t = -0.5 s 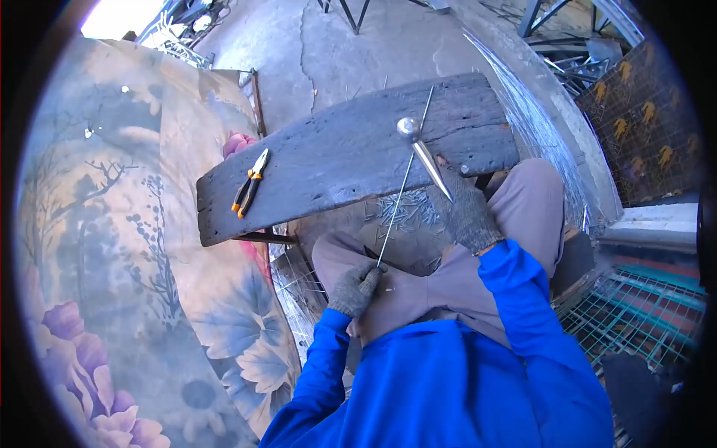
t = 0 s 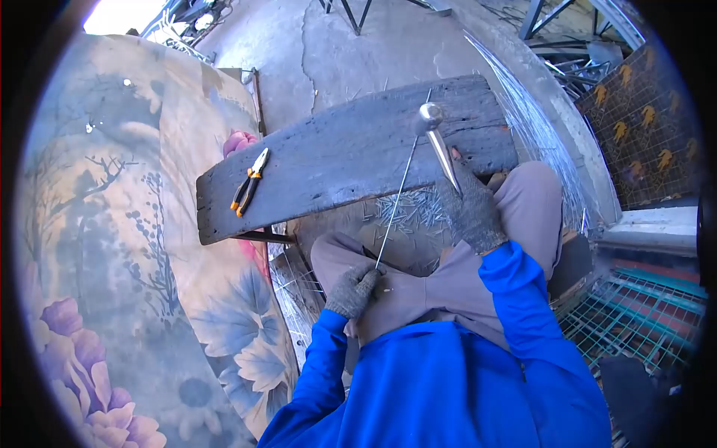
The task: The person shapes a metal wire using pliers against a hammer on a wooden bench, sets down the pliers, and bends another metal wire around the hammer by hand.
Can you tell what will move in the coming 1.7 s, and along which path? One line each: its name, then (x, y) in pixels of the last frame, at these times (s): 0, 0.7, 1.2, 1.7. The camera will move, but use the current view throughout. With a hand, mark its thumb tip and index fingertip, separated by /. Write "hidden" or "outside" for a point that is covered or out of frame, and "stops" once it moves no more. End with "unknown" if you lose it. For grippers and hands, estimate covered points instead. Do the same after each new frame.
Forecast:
metal hammer: (438, 144) (431, 137) (436, 120) (442, 112)
long metal wire: (402, 185) (396, 194) (394, 199) (390, 211)
left hand: (375, 274)/(382, 276) (369, 280)/(375, 281) (365, 288)/(371, 288) (365, 295)/(374, 295)
right hand: (443, 185)/(452, 154) (439, 173)/(446, 148) (440, 150)/(446, 123) (440, 140)/(450, 123)

